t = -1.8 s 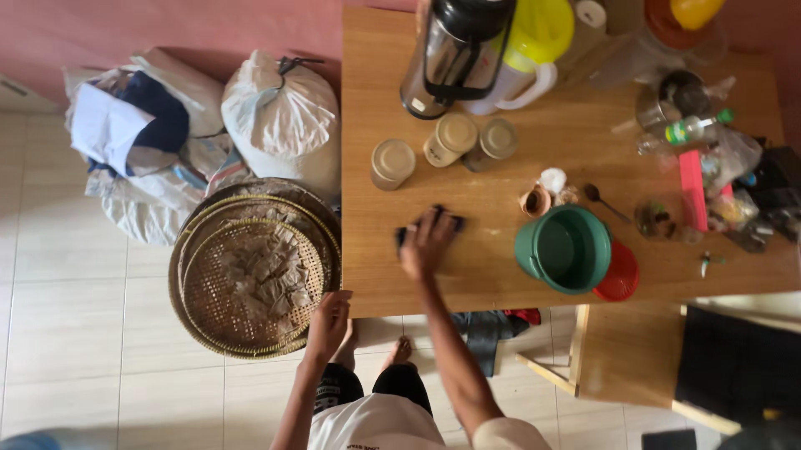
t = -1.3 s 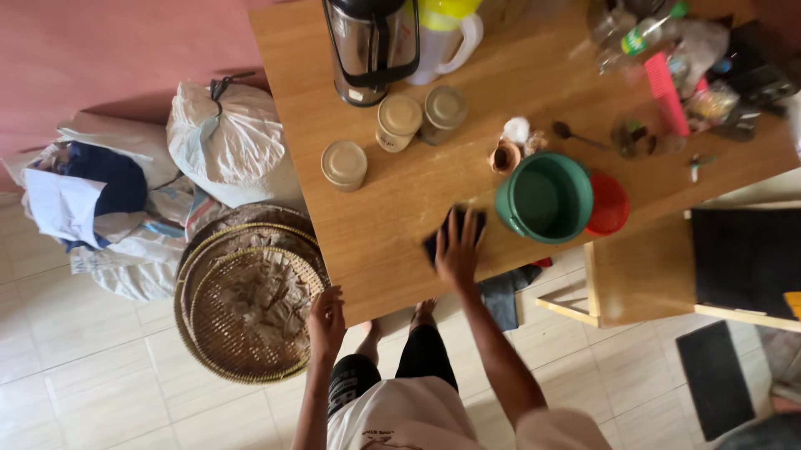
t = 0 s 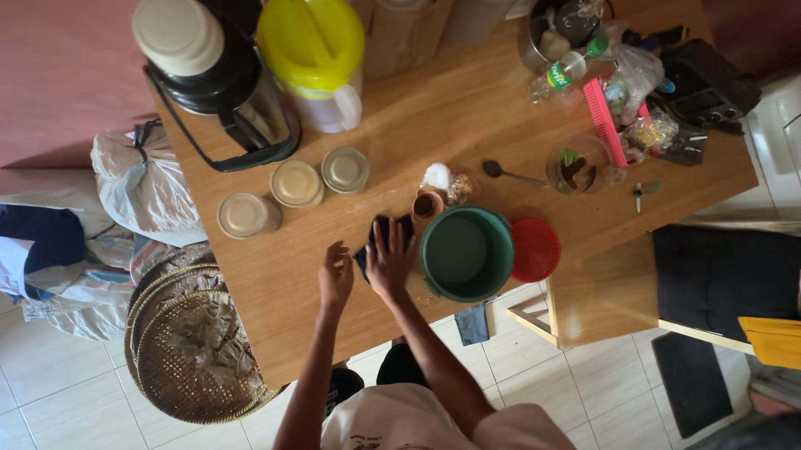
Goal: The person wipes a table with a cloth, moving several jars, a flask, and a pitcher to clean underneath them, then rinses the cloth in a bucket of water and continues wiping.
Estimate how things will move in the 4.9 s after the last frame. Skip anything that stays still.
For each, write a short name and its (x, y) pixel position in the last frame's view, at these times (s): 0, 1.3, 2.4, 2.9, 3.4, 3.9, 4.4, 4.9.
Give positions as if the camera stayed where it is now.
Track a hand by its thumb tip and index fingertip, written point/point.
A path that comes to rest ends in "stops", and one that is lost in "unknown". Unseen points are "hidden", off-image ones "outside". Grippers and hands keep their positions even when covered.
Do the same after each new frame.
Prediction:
dark cloth: (384, 244) (337, 265) (337, 265) (337, 265) (337, 265) (337, 265) hidden hidden
metal spoon: (509, 174) (495, 174) (299, 236) (244, 271) (170, 380) (190, 441) outside outside
small pink strainer: (427, 205) (359, 235) (247, 262) (247, 262) (247, 262) (247, 262) hidden hidden
left hand: (346, 255)/(340, 242) (357, 250)/(363, 257) (284, 320)/(289, 312) (237, 349)/(243, 338) (167, 442)/(185, 418) outside outside outside
right hand: (365, 250)/(373, 228) (508, 174)/(508, 168) (300, 268)/(298, 259) (231, 303)/(222, 296) (139, 435)/(127, 432) outside outside outside

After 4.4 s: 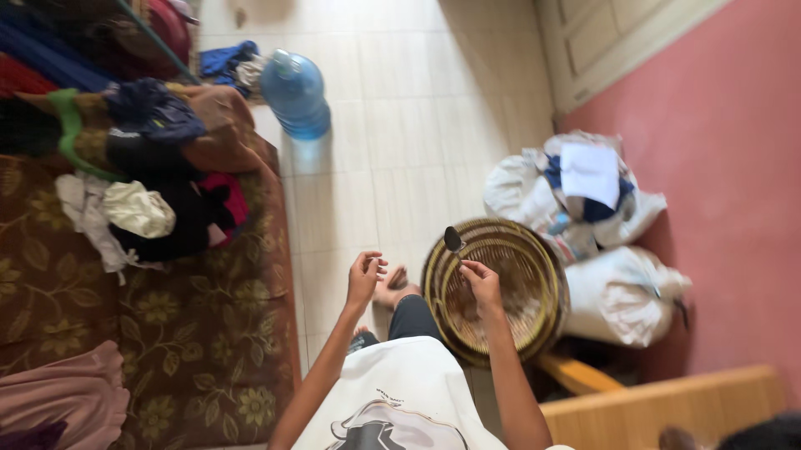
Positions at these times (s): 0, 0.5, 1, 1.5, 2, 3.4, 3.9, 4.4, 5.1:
metal spoon: (457, 250) (420, 117) (443, 65) (472, 27) outside (439, 10) (417, 4) (402, 32) hidden
left hand: (375, 260)/(381, 256) (375, 139)/(382, 154) (403, 91)/(408, 103) (414, 22)/(420, 20) outside outside (406, 15)/(406, 18) (389, 21)/(388, 20) (394, 32)/(396, 39)
right hand: (463, 268)/(461, 262) (423, 126)/(422, 125) (442, 74)/(443, 72) (470, 37)/(471, 36) outside (443, 13)/(441, 15) (423, 6)/(422, 9) (405, 29)/(402, 31) (416, 23)/(413, 27)

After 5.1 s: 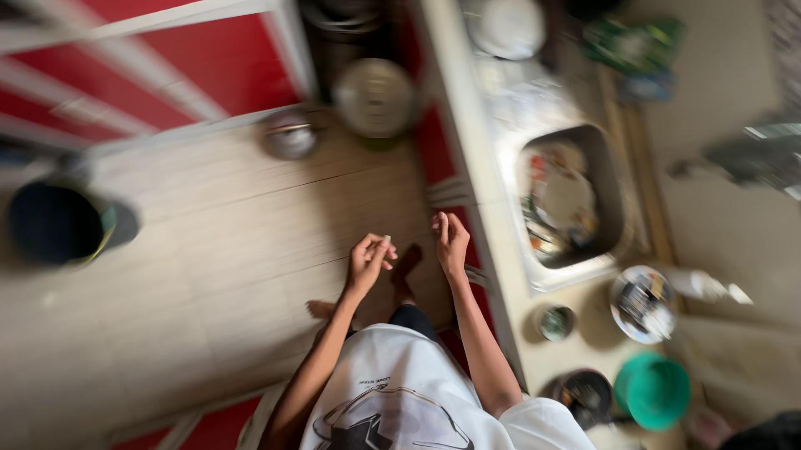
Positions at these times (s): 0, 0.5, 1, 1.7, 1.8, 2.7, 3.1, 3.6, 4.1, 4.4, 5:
left hand: (387, 236)/(389, 245) (435, 289)/(438, 253) (444, 207)/(461, 203) (652, 249)/(641, 263) (692, 273)/(694, 290) outside outside outside outside outside outside
right hand: (442, 215)/(436, 216) (513, 292)/(512, 268) (558, 306)/(562, 283) (565, 389)/(575, 386) (550, 379)/(559, 382) outside outside outside outside outside outside

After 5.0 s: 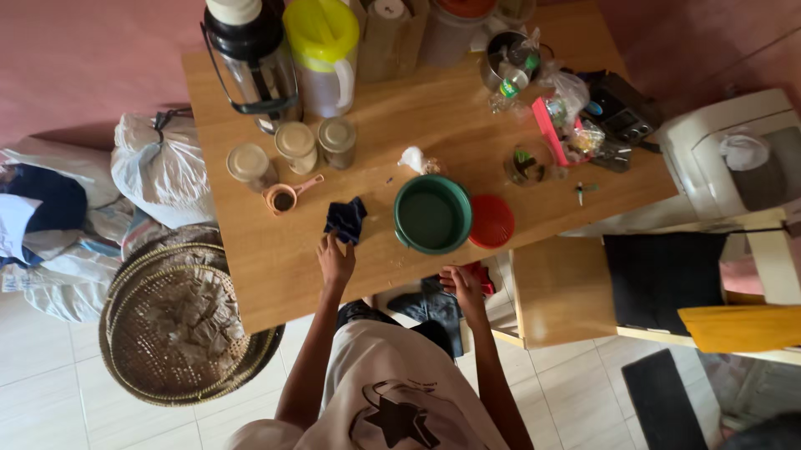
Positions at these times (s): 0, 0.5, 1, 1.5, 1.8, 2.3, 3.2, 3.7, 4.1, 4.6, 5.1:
dark cloth: (345, 220) (357, 213) (406, 225) (411, 235) (405, 234) (419, 219) (420, 219) (425, 215) (416, 222) (340, 241) (242, 265)
green bucket: (432, 214) (432, 214) (432, 214) (432, 214) (432, 214) (432, 214) (432, 214) (414, 225) (403, 234) (319, 257) (254, 266)
left hand: (350, 241)/(337, 229) (360, 208)/(353, 203) (386, 227)/(375, 219) (376, 277)/(365, 276) (376, 268)/(364, 267) (428, 223)/(419, 211) (395, 254)/(380, 247) (409, 250)/(400, 250) (395, 267)/(393, 263) (311, 293)/(312, 285) (238, 301)/(243, 299)
right hand: (456, 269)/(446, 268) (441, 213)/(433, 213) (427, 208)/(422, 203) (419, 221)/(416, 216) (417, 227)/(416, 226) (430, 211)/(427, 207) (414, 200)/(418, 212) (422, 197)/(415, 210) (408, 207)/(411, 219) (314, 228)/(327, 246) (226, 268)/(220, 258)

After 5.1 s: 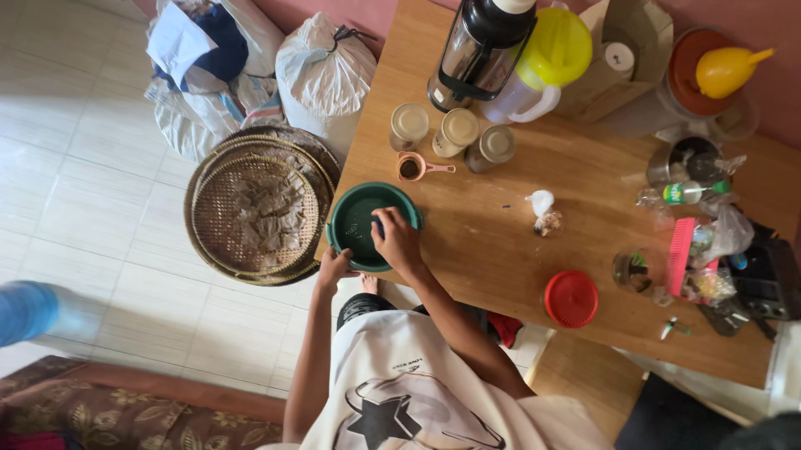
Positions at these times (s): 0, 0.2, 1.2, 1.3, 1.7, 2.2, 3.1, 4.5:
dark cloth: (378, 226) (379, 226) (512, 277) (496, 262) (489, 245) (451, 241) (476, 230) (468, 229)
left hand: (348, 248)/(350, 247) (347, 244)/(340, 246) (489, 286)/(493, 246) (481, 274)/(465, 244) (452, 251)/(454, 254) (424, 291)/(409, 287) (421, 331)/(413, 328) (406, 331)/(409, 327)
right hand: (374, 225)/(375, 215) (373, 225)/(374, 215) (511, 257)/(505, 257) (513, 245)/(506, 241) (495, 237)/(483, 228) (486, 246)/(488, 230) (450, 236)/(475, 214) (444, 246)/(458, 225)

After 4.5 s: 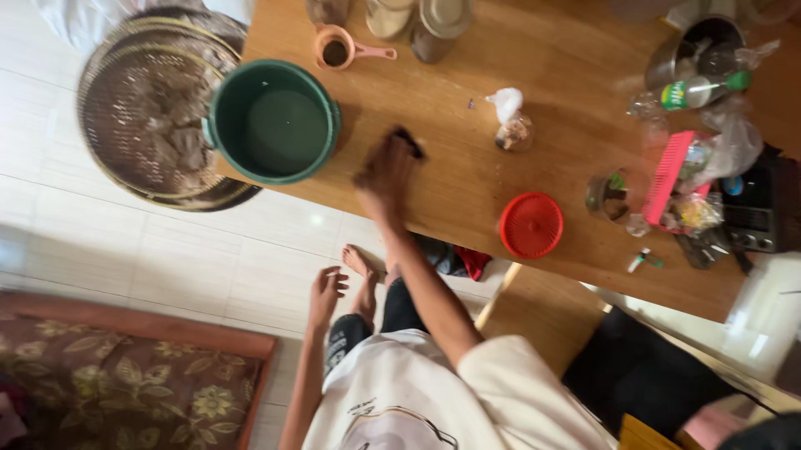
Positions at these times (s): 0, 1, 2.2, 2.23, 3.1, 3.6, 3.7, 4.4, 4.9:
dark cloth: (398, 153) (462, 104) (494, 29) (511, 20) (578, 36) (593, 26) (610, 36) (567, 21) (480, 127)
small knotted plastic bag: (509, 120) (500, 105) (590, 160) stops
left hand: (336, 277)/(341, 271) (364, 208)/(370, 203) (435, 143)/(437, 149) (436, 137)/(437, 142) (466, 55)/(459, 45) (464, 60)/(464, 56) (470, 62)/(472, 59) (435, 110)/(438, 107) (390, 132)/(396, 137)
right hand: (368, 176)/(386, 148) (447, 117)/(465, 93) (481, 49)/(493, 13) (495, 40)/(510, 6) (556, 41)/(582, 18) (559, 35)/(576, 9) (587, 39)/(611, 15) (542, 35)/(559, 1) (454, 136)/(466, 110)

